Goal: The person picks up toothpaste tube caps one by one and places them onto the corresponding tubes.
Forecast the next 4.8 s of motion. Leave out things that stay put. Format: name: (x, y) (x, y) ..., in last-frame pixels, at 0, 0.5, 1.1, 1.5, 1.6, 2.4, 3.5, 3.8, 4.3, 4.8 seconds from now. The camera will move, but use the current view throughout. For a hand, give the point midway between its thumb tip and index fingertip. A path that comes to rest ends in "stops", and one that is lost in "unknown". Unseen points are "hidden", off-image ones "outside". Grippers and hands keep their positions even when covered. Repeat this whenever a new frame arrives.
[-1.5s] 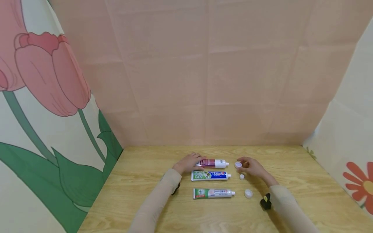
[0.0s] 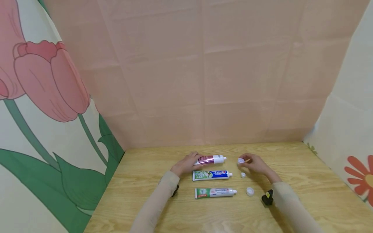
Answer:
white toothpaste cap: (241, 161) (240, 158) (239, 157) (239, 156) (239, 154) (238, 153) (236, 153) (236, 153) (235, 155) (234, 156)
right hand: (247, 162) (246, 160) (245, 158) (245, 156) (245, 156) (244, 153) (242, 154) (241, 154) stops

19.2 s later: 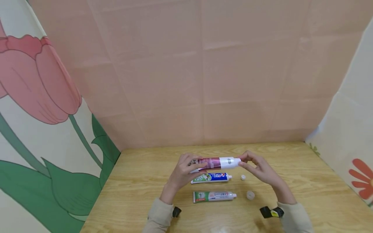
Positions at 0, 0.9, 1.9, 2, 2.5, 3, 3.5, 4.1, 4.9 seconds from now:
right hand: (247, 164) (245, 164) (247, 165) (246, 165) (246, 167) (244, 166) (243, 164) (241, 163) (240, 162)

